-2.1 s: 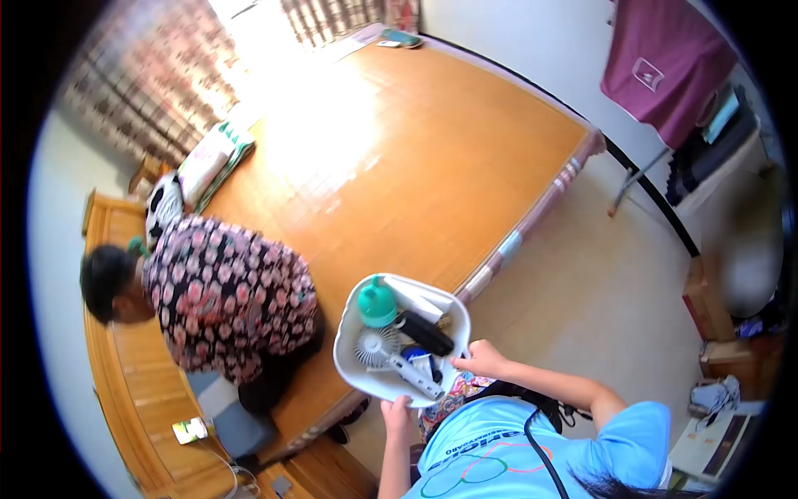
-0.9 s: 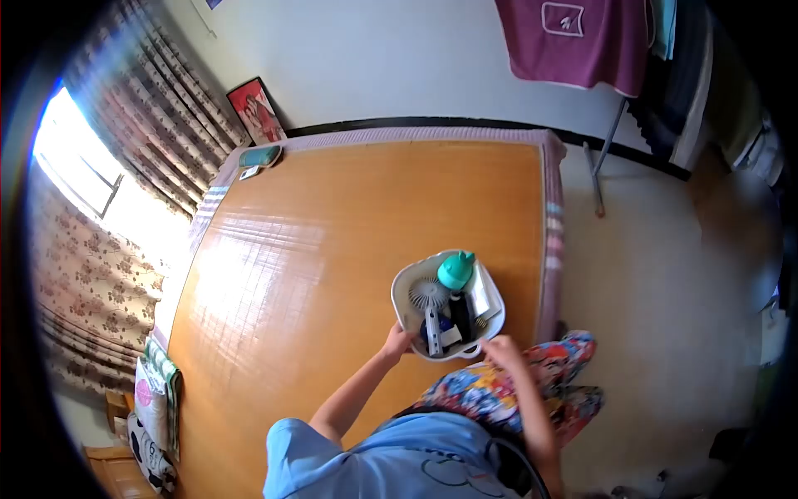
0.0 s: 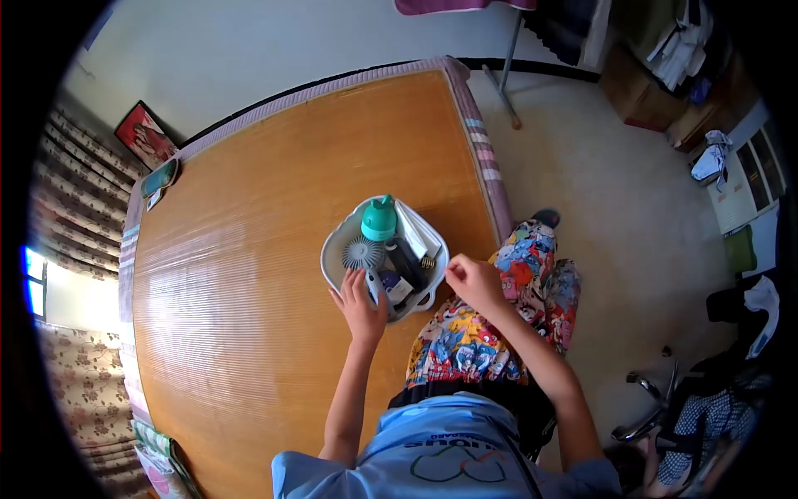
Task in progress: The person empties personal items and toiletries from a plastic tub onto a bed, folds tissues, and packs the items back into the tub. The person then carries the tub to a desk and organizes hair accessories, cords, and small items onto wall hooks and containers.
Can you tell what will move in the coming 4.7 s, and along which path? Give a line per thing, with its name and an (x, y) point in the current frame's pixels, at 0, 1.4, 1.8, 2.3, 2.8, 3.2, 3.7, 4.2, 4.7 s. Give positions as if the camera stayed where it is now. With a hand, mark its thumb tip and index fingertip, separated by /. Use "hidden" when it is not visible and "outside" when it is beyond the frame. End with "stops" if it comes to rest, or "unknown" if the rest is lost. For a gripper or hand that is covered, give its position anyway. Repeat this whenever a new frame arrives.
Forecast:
grey handheld fan: (368, 267) (368, 267) (368, 267) (368, 267) (368, 267) (368, 267) (368, 267) (368, 267) (369, 285)
green round container: (379, 218) (379, 218) (379, 218) (379, 218) (379, 218) (379, 218) (379, 218) (379, 218) (375, 240)
folded white tissue with pink mark: (415, 232) (428, 242) (421, 259) (495, 280) (495, 293) (469, 210) (455, 224) (447, 210) (447, 210)
left hand: (377, 292)/(359, 270) (416, 240)/(422, 236) (402, 254)/(401, 248) (497, 309)/(481, 294) (486, 313)/(483, 303) (472, 220)/(470, 220) (472, 235)/(443, 249) (366, 288)/(350, 285) (384, 299)/(378, 299)
right hand: (446, 270)/(453, 269) (441, 259)/(445, 257) (450, 282)/(465, 256) (489, 306)/(499, 259) (490, 297)/(497, 286) (506, 257)/(509, 248) (514, 282)/(516, 279) (426, 257)/(429, 243) (374, 230)/(378, 221)

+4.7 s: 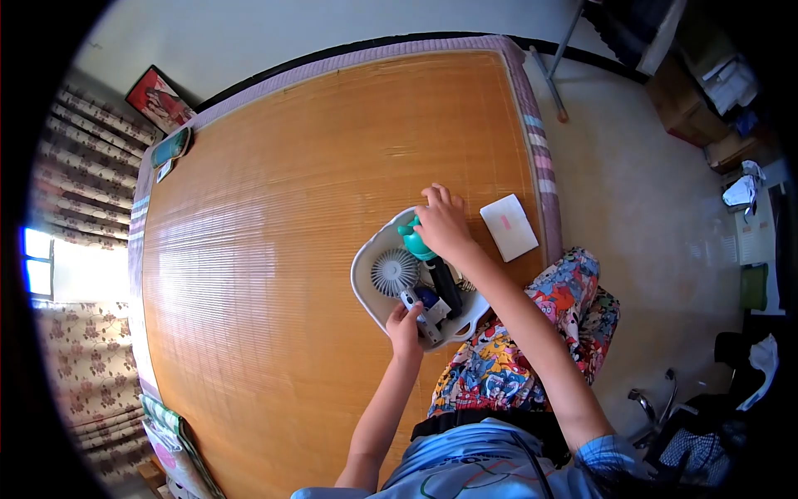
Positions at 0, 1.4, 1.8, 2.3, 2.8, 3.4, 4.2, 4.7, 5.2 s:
grey handheld fan: (404, 288) (348, 209) (355, 202) stops
green round container: (416, 240) (477, 189) stops
gold bangles: hidden (428, 246) (428, 246) (428, 246) (420, 254) (395, 237) (406, 189) stops
small white hoop earrings: hidden hidden hidden hidden (430, 250) (430, 250) (430, 250) (430, 250) (416, 215)
left hand: (419, 304)/(411, 299) (352, 225)/(346, 220) (411, 265)/(405, 246) (424, 269)/(420, 259) (419, 265)/(414, 261) (377, 230)/(384, 232) (398, 179)/(399, 188) (428, 254)/(422, 244) (423, 259)/(423, 249)
right hand: (416, 226)/(421, 216) (482, 184)/(490, 174) (442, 302)/(448, 288) (449, 311)/(452, 305) (450, 296)/(456, 288) (445, 297)/(448, 291) (463, 299)/(464, 293) (457, 291)/(458, 286) (458, 294)/(460, 288)

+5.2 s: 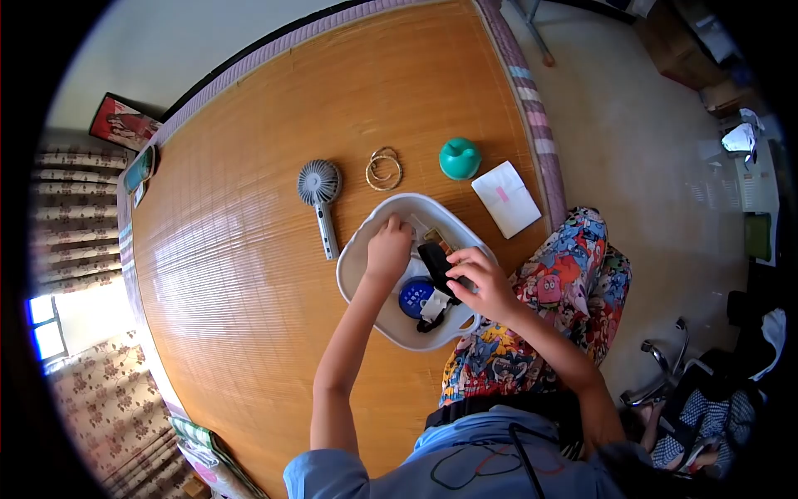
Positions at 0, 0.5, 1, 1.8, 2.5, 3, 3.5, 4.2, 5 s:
black plastic case: (436, 266) (436, 265) (430, 258) (441, 113) (467, 109) stops
round blue tin: (418, 297) (418, 297) (418, 297) (418, 297) (418, 297) (418, 297) (418, 297) (424, 305) (389, 193)
small white hoop earrings: (393, 198) (376, 165) (385, 176) stops
small white packet: (434, 306) (434, 306) (434, 306) (434, 306) (448, 301) (347, 169) stops
black hair scrunchie: (429, 323) (429, 323) (429, 323) (429, 323) (429, 323) (429, 323) (429, 323) (521, 222) hidden
left hand: (410, 240)/(408, 231) (376, 165)/(370, 158) (401, 266)/(397, 250) (428, 310)/(415, 283) (446, 317)/(447, 292) (364, 177)/(345, 174) (365, 189)/(352, 180) (431, 314)/(418, 285) (369, 188)/(377, 181)
right hand: (451, 283)/(453, 277) (449, 282)/(456, 268) (435, 275)/(447, 262) (451, 97)/(454, 104) (509, 159)/(516, 147) (438, 308)/(439, 296) (440, 319)/(438, 313) (531, 220)/(529, 215) (485, 250)/(488, 242)

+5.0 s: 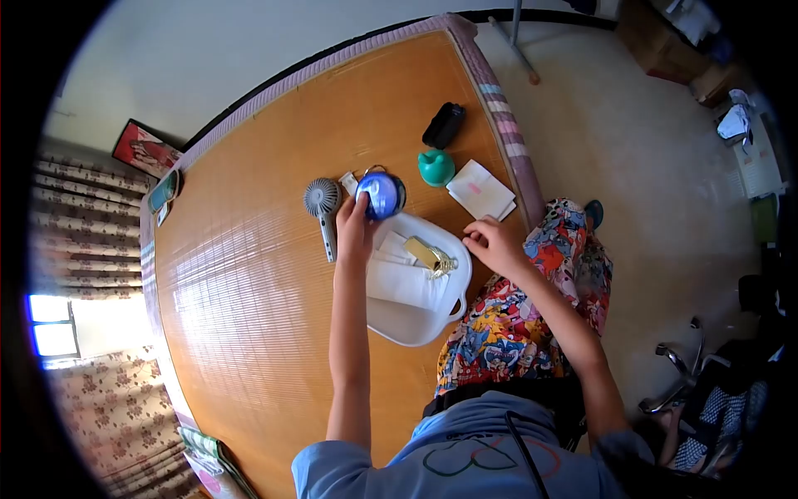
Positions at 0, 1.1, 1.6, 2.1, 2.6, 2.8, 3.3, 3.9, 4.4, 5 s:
round blue tin: (379, 196) (422, 202) stops
slim gold box: (421, 252) (429, 264) (395, 257) (451, 255) (458, 213) (450, 235) (442, 237) stops
gold claw hair clip: (444, 263) (444, 263) (444, 263) (430, 268) (421, 277) (406, 272) (455, 254) (478, 243) stops
long folded white tissue: (401, 284) (401, 284) (401, 284) (401, 284) (401, 284) (401, 284) (401, 284) (404, 291) (348, 315) (332, 339)
small folded white tissue: (394, 248) (394, 248) (394, 248) (394, 248) (394, 248) (394, 248) (394, 248) (394, 248) (394, 248) (378, 271)
left hand: (362, 192)/(370, 187) (422, 263)/(428, 249) (391, 271)/(389, 256) (424, 266)/(425, 264) (423, 278)/(420, 272) (400, 272)/(402, 271) (447, 256)/(447, 245) (392, 294)/(367, 262) (341, 320)/(328, 325) (341, 343)/(329, 332)
right hand: (466, 240)/(469, 234) (447, 280)/(451, 271) (452, 263)/(457, 250) (452, 249)/(456, 248) (454, 206)/(465, 205) (449, 227)/(463, 227) (465, 247)/(466, 254) (483, 239)/(495, 242) (425, 282)/(429, 267) (391, 286)/(385, 249)

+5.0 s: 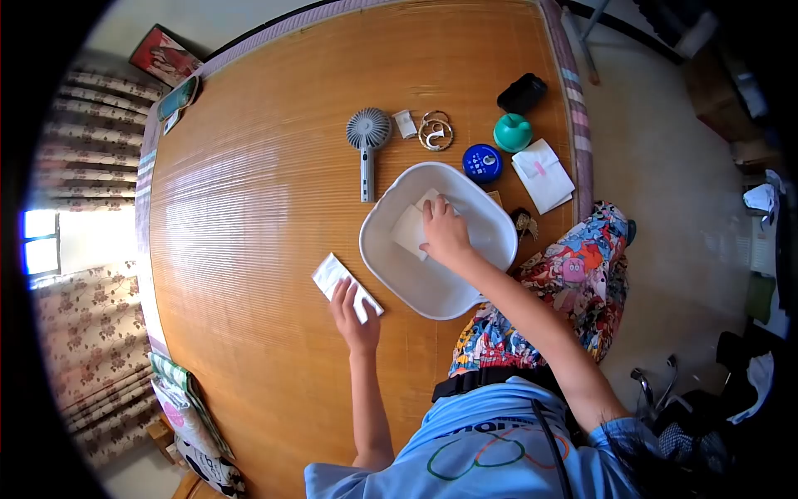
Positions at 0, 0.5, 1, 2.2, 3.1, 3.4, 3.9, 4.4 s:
folded white tissue with pink mark: (542, 176) (542, 176) (542, 176) (531, 175) (406, 224) (403, 222) (397, 224) (397, 224)
folded white tissue with pink mark: hidden hidden hidden (546, 186) (546, 186) (533, 177) (543, 187) (422, 240)
small folded white tissue: (418, 225) (443, 217) (286, 210) (276, 210) stops
left hand: (364, 298)/(354, 284) (436, 239)/(419, 208) (289, 214)/(268, 218) (518, 175)/(505, 163) (420, 249)/(416, 216) (407, 255)/(396, 225) (442, 287)/(434, 272) (409, 250)/(407, 241)
right hand: (427, 244)/(431, 203) (446, 267)/(453, 228) (526, 418)/(517, 387) (600, 313)/(610, 283) (519, 213)/(525, 197) (536, 207)/(557, 172) (557, 198)/(556, 195) (463, 288)/(458, 279)

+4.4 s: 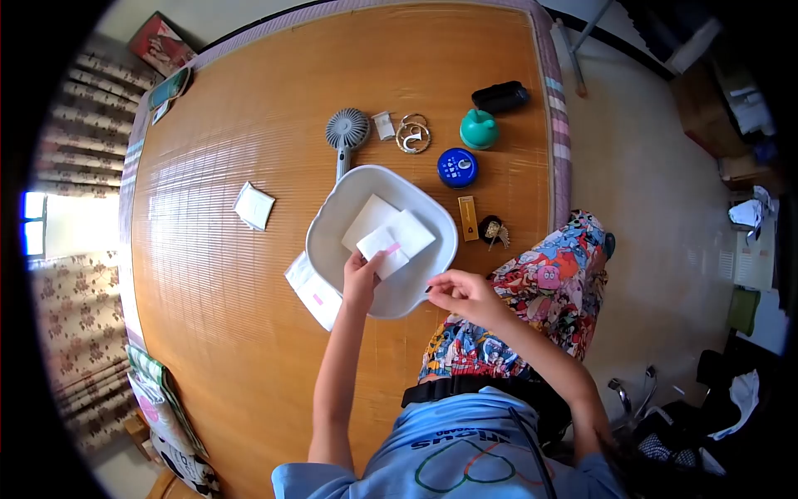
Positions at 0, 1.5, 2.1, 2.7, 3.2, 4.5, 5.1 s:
folded white tissue with pink mark: (395, 243) (391, 258) (388, 262) stops
long folded white tissue: (313, 292) (313, 292) (313, 292) (313, 292) (331, 293) (324, 284) (366, 250)
left hand: (381, 252)/(381, 244) (389, 266)/(371, 219) (374, 243)/(369, 212) (331, 260)/(321, 253) (323, 301)/(314, 304) (332, 288)/(306, 285) (383, 286)/(364, 281)
right hand: (433, 293)/(429, 284) (409, 261)/(405, 258) (411, 264)/(408, 262) (406, 263)/(395, 240) (427, 289)/(420, 259) (433, 294)/(432, 276) (366, 307)/(366, 279)

